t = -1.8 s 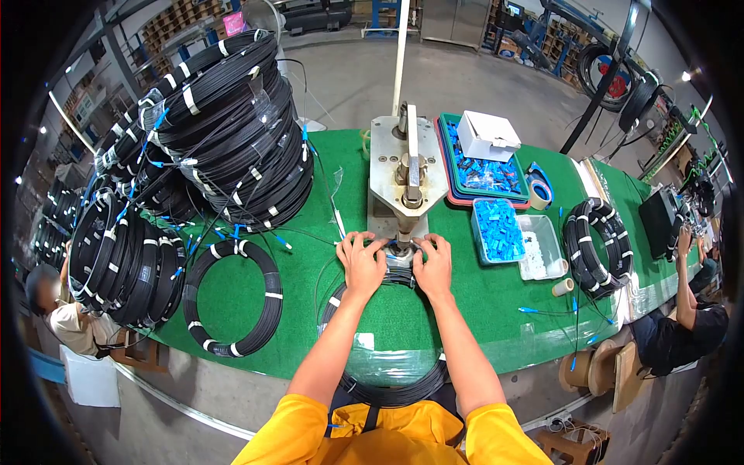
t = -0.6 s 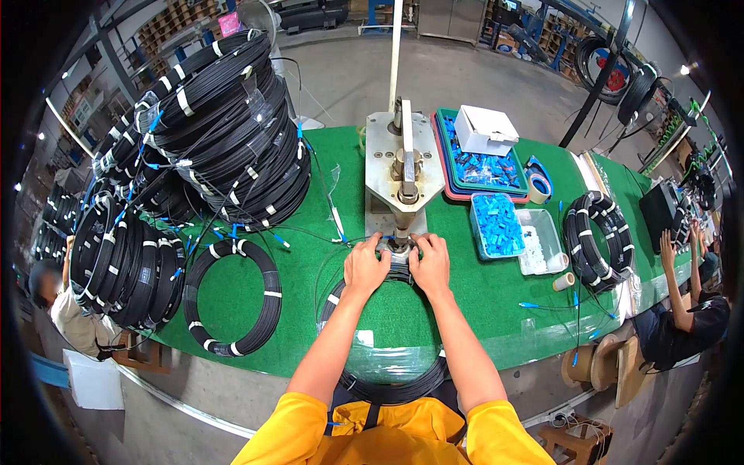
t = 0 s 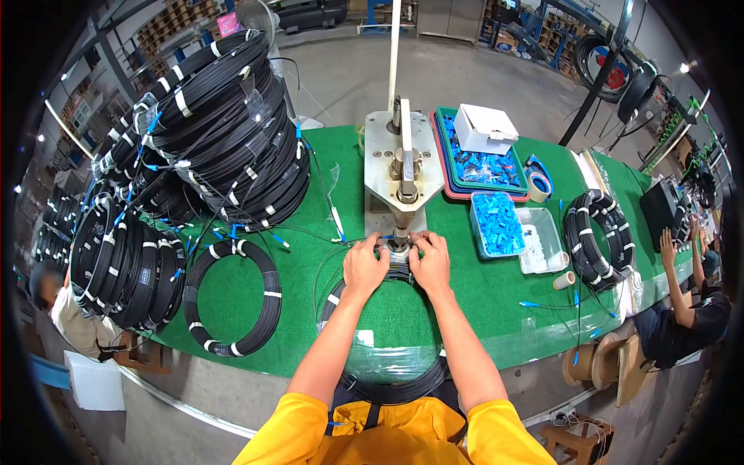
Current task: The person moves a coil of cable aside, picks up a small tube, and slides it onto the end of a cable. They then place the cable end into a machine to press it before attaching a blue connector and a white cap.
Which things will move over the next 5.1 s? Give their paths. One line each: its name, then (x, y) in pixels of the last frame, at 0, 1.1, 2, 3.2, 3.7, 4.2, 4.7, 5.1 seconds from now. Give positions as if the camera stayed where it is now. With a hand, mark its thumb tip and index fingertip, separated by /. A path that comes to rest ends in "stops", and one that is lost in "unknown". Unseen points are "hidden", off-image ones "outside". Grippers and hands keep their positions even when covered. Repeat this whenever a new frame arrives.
black cable coil with connector end: (387, 336) (387, 336) (388, 336) (388, 336) (396, 353) (435, 359) (464, 320) (474, 302)
left hand: (382, 249)/(380, 233) (380, 241)/(378, 229) (378, 243)/(377, 238) (383, 242)/(381, 243) (400, 276)/(395, 277) (466, 286)/(462, 285) (485, 265)/(485, 252) (494, 251)/(496, 244)
right hand: (415, 250)/(412, 235) (418, 246)/(417, 236) (416, 246)/(415, 235) (416, 241)/(415, 237) (433, 280)/(433, 274) (491, 301)/(492, 293) (503, 267)/(503, 262) (510, 248)/(511, 240)

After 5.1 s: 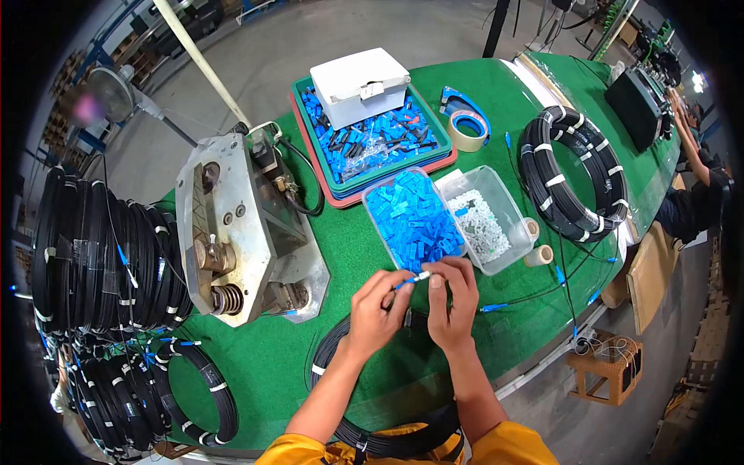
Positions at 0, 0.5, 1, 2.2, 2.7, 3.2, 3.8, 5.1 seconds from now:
black cable coil with connector end: (389, 384) (388, 369) (389, 369) (394, 371) (393, 371) (394, 371) (387, 402) (353, 448)
small blue connector housing: hidden hidden (434, 247) (407, 276) (404, 277) (406, 278) (386, 316) (311, 441)
left hand: (409, 286)/(408, 275) (408, 278)/(410, 270) (400, 277)/(401, 270) (390, 282)/(389, 270) (388, 281)/(389, 274) (389, 281)/(390, 275) (374, 321)/(372, 317) (320, 446)/(310, 433)
right hand: (431, 278)/(429, 267) (424, 263)/(427, 243) (432, 260)/(434, 245) (405, 288)/(414, 273) (402, 286)/(405, 269) (404, 283)/(405, 271) (387, 318)/(384, 308) (313, 448)/(311, 444)

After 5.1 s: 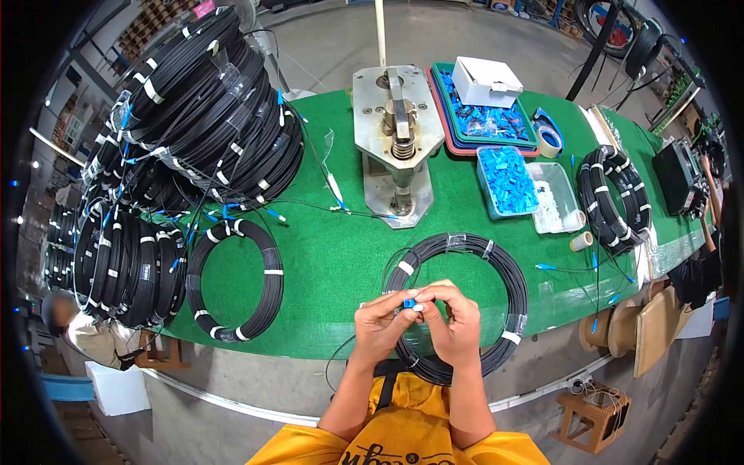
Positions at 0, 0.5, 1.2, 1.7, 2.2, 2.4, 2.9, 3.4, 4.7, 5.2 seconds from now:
small blue connector housing: (409, 303) (407, 301) (407, 299) (408, 298) (410, 297) (426, 293) (422, 283) (419, 283) (413, 303) (426, 298)
left hand: (414, 313)/(414, 291) (412, 308)/(413, 292) (410, 309)/(412, 291) (406, 302)/(409, 293) (403, 301)/(409, 295) (414, 301)/(418, 293) (408, 297)/(416, 292) (399, 298)/(409, 306) (395, 298)/(403, 306) (414, 299)/(416, 290)
right hand: (416, 304)/(418, 297) (415, 307)/(419, 296) (415, 308)/(422, 292) (442, 298)/(450, 280) (404, 303)/(415, 289) (413, 298)/(424, 286) (414, 293)/(426, 278) (411, 295)/(425, 276) (400, 309)/(415, 294) (412, 299)/(428, 290)

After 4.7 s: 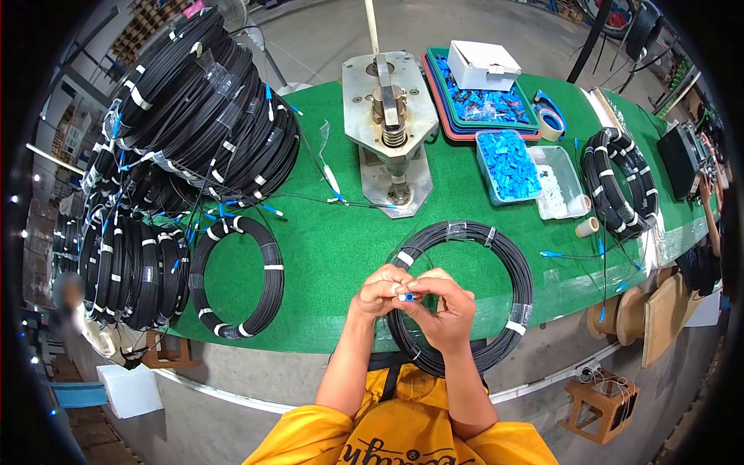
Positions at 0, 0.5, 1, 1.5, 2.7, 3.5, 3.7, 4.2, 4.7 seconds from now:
small blue connector housing: (408, 296) (422, 291) (430, 287) (436, 287) (439, 289) (443, 292) (441, 293) stops
left hand: (392, 290)/(401, 298) (412, 291)/(413, 282) (419, 287)/(421, 281) (422, 285)/(424, 280) (425, 288)/(426, 285) (430, 293)/(431, 289) (429, 294)/(433, 289) (431, 293)/(434, 287) (429, 288)/(434, 284)
right hand: (395, 303)/(409, 287) (408, 292)/(423, 282) (415, 293)/(431, 282) (422, 293)/(437, 282) (430, 300)/(448, 292) (431, 302)/(440, 283) (430, 303)/(438, 285) (430, 298)/(450, 257) (430, 300)/(445, 259)

